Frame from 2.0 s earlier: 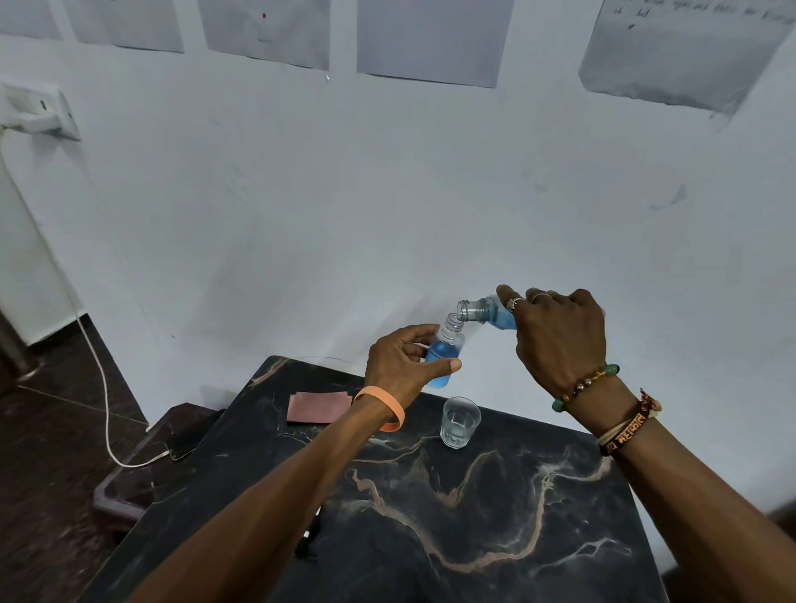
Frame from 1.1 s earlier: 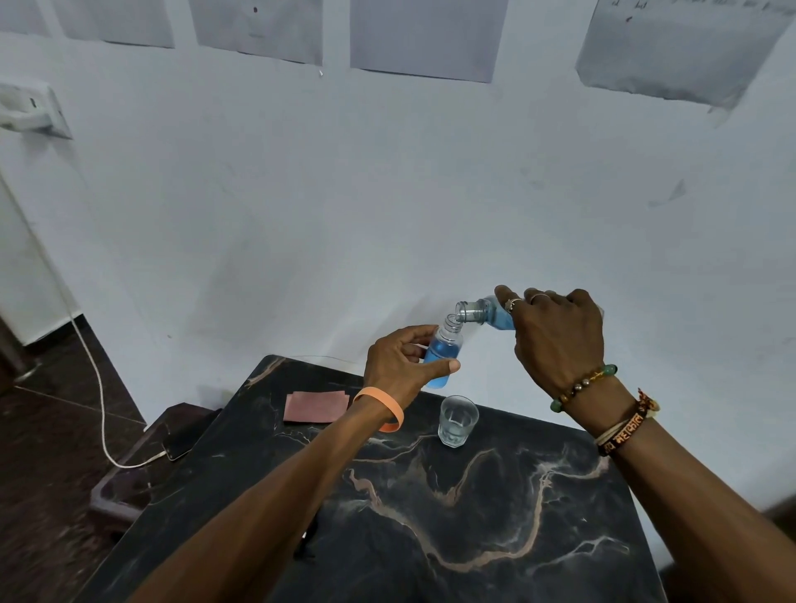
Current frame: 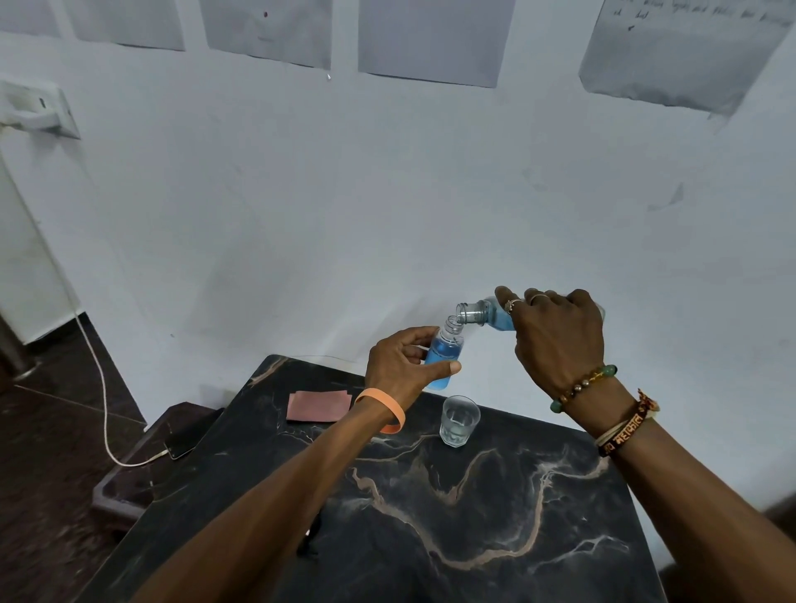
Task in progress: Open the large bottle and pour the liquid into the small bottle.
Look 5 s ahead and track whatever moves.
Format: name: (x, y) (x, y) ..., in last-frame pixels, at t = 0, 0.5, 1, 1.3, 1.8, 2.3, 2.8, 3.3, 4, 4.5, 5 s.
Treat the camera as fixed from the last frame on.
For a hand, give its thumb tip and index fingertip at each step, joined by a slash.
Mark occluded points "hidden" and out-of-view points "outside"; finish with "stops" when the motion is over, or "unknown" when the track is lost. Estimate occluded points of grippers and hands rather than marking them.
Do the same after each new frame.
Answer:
large Listerine mouthwash bottle: (505, 317) (501, 317) (500, 318) (502, 319) (499, 319) (498, 320) (497, 320) (499, 322) (505, 324) (503, 345) (490, 357)
left hand: (456, 358)/(437, 330) (453, 361)/(434, 331) (453, 361)/(435, 332) (454, 362)/(436, 333) (451, 362)/(433, 333) (450, 362)/(432, 333) (450, 362)/(432, 334) (452, 364)/(435, 336) (459, 365)/(441, 337) (453, 370)/(435, 342) (446, 371)/(429, 344)
right hand: (535, 323)/(514, 292) (527, 323)/(507, 290) (526, 321)/(506, 289) (525, 321)/(505, 287) (522, 324)/(504, 290) (523, 320)/(501, 289) (522, 323)/(501, 291) (523, 324)/(503, 294) (528, 327)/(509, 295) (500, 352)/(495, 318) (482, 368)/(488, 333)

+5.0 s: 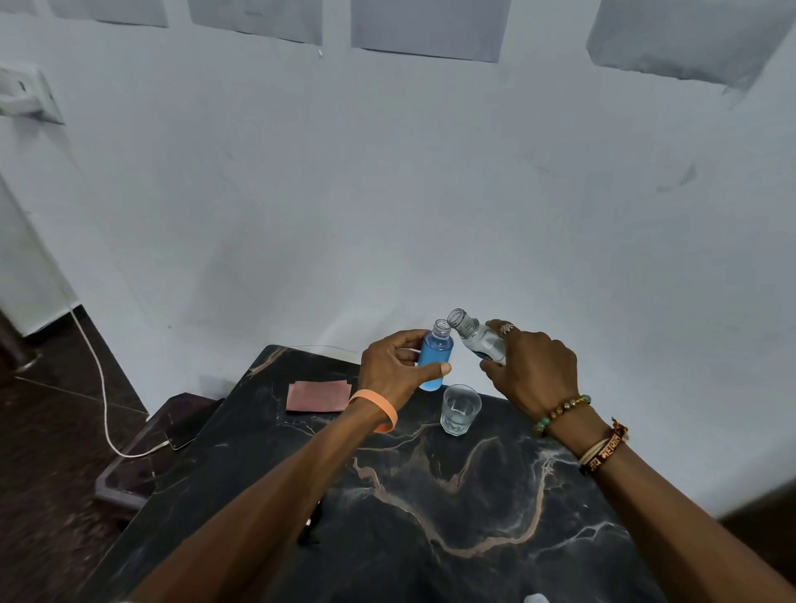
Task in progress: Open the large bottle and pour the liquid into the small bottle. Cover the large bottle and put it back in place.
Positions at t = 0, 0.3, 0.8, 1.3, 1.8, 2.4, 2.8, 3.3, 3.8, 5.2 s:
large Listerine mouthwash bottle: (491, 347) (472, 371) (446, 418) (416, 451) (406, 467) (414, 461) (449, 445) (513, 502) (515, 516) (520, 511)
small clear bottle: (435, 356) (429, 371) (403, 418) (386, 455) (375, 481) (373, 488) stops
translucent white bottle cap: (536, 598) (536, 598) (536, 598) (536, 598) (536, 598) (536, 598) (536, 598) (536, 598) (536, 598) (532, 492)
left hand: (447, 362)/(428, 334) (442, 383)/(425, 351) (414, 433)/(397, 397) (395, 478)/(388, 444) (381, 501)/(375, 472) (373, 498)/(365, 448) (419, 471)/(410, 411) (511, 538)/(502, 473) (510, 553)/(505, 481) (539, 528)/(527, 504)
right hand: (483, 358)/(489, 322) (463, 386)/(478, 353) (433, 424)/(450, 394) (405, 465)/(420, 441) (396, 484)/(412, 457) (405, 478)/(419, 450) (437, 458)/(453, 433) (504, 509)/(519, 499) (513, 559)/(539, 514) (519, 504)/(531, 485)

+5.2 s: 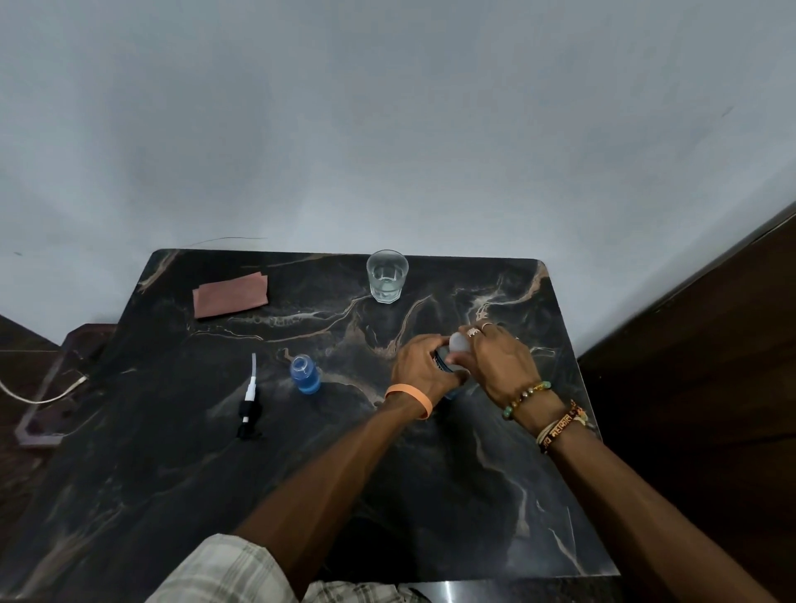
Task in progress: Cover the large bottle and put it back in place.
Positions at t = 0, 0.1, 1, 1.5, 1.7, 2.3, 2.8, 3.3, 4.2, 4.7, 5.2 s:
left hand: (467, 372)/(455, 354) (467, 370)/(456, 355) (469, 372)/(457, 349) (467, 375)/(452, 344) (465, 374)/(452, 347) (470, 375)/(455, 346) (470, 377)/(455, 348) (468, 373)/(456, 351) (468, 373)/(458, 343) (465, 371)/(460, 348) (456, 370)/(443, 330)
right hand: (447, 356)/(459, 335) (447, 355)/(462, 335) (452, 359)/(452, 316) (452, 357)/(443, 342) (445, 355)/(440, 347) (449, 364)/(445, 342) (451, 366)/(448, 339) (448, 354)/(450, 333) (449, 353)/(457, 337) (444, 341)/(460, 345) (438, 343)/(457, 346)

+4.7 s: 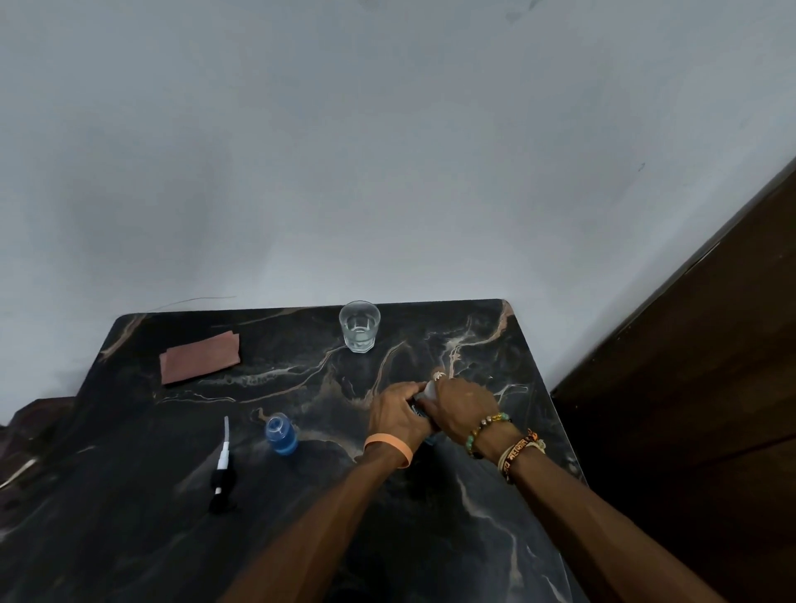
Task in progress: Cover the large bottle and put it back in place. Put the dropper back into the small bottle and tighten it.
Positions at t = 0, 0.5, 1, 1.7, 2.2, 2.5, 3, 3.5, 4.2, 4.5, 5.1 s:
black dropper top with white tube: (223, 466) (223, 466) (223, 466) (218, 465) (205, 448) (212, 386) (286, 367) (262, 357) (262, 385) (264, 393) (275, 420)
left hand: (442, 416)/(435, 393) (433, 417)/(418, 377) (384, 414)/(376, 387) (181, 478)/(179, 472) (192, 468)/(191, 458) (196, 411)/(189, 395) (291, 387)/(288, 367) (274, 375)/(263, 358) (269, 400)/(260, 382) (270, 418)/(264, 401) (284, 436)/(277, 421)
right hand: (418, 388)/(435, 390) (413, 391)/(432, 392) (371, 371)/(406, 323) (215, 476)/(219, 475) (195, 457)/(200, 442) (198, 396)/(205, 369) (264, 370)/(274, 347) (251, 357)/(256, 330) (246, 384)/(250, 356) (253, 402)/(254, 375) (282, 437)/(277, 408)

